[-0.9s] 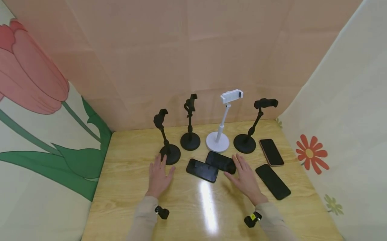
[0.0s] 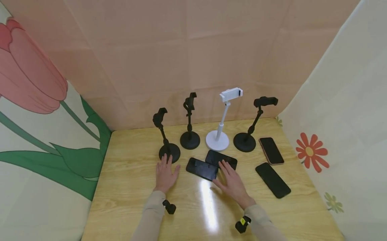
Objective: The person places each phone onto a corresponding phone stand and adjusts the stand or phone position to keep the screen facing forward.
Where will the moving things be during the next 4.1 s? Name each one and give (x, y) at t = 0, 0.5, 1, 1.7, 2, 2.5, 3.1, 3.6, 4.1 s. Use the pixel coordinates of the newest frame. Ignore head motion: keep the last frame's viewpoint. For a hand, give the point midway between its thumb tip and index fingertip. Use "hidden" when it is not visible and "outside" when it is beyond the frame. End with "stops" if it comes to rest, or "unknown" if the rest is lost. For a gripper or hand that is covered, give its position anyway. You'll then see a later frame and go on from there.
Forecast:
black phone stand: (165, 140) (165, 141) (165, 142) (164, 149) (164, 153) stops
left hand: (185, 160) (186, 160) (184, 162) (181, 170) (181, 174) (181, 175) (179, 173) (178, 171) (178, 169)
right hand: (227, 171) (221, 173) (212, 174) (193, 171) (189, 171) (188, 172) (186, 173) (183, 179) (180, 181)

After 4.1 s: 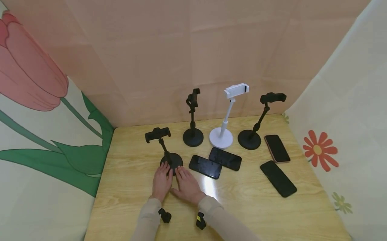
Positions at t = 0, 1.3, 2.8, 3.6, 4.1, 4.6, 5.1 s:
black smartphone: (205, 167) (205, 167) (202, 166) (203, 167) (201, 172) (197, 183) (195, 185)
left hand: (181, 167) (179, 169) (189, 184) (193, 184) (188, 175) (194, 177) (200, 182)
right hand: (183, 179) (188, 180) (211, 165) (212, 166) (211, 172) (207, 183) (205, 185)

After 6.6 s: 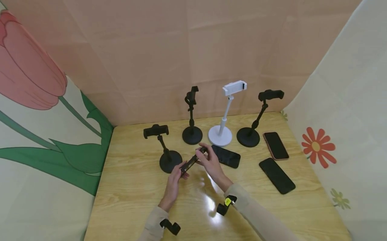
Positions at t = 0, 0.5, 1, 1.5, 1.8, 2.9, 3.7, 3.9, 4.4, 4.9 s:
black smartphone: (192, 161) (188, 158) (186, 147) (175, 137) (165, 135) (158, 132) stops
left hand: (193, 165) (181, 159) (153, 143) (153, 130) stops
right hand: (208, 147) (204, 144) (196, 139) (183, 129) (173, 123) (163, 120) stops

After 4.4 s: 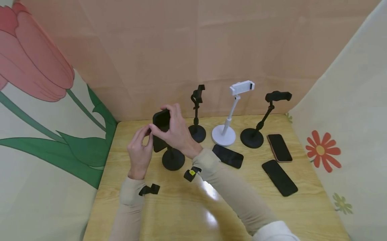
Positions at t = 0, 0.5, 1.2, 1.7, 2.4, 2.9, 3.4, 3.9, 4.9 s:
left hand: (162, 129) (161, 128) (159, 130) (161, 129) (162, 129) (162, 130) (161, 130) (161, 129) (169, 151)
right hand: (167, 117) (168, 116) (165, 115) (164, 115) (164, 115) (164, 116) (163, 116) (175, 117) (201, 137)

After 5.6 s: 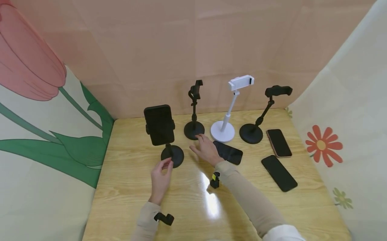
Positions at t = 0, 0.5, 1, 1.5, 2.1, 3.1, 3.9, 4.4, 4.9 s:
black phone stand: (194, 115) (194, 115) (195, 115) (196, 116) (199, 124) (198, 127) (199, 135) (199, 138) (199, 139)
left hand: (182, 161) (188, 168) (191, 172) (195, 173) (201, 168) (209, 151) (206, 157) stops
right hand: (203, 141) (206, 142) (205, 142) (205, 145) (204, 155) (215, 145) (213, 158) (213, 161) (213, 164)

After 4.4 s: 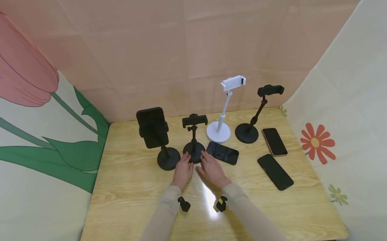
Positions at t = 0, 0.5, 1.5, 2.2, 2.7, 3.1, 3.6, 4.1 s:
left hand: (201, 159) (201, 160) (200, 161) (199, 169) (198, 174) (198, 176) stops
right hand: (209, 162) (209, 164) (209, 165) (229, 156) (237, 155) stops

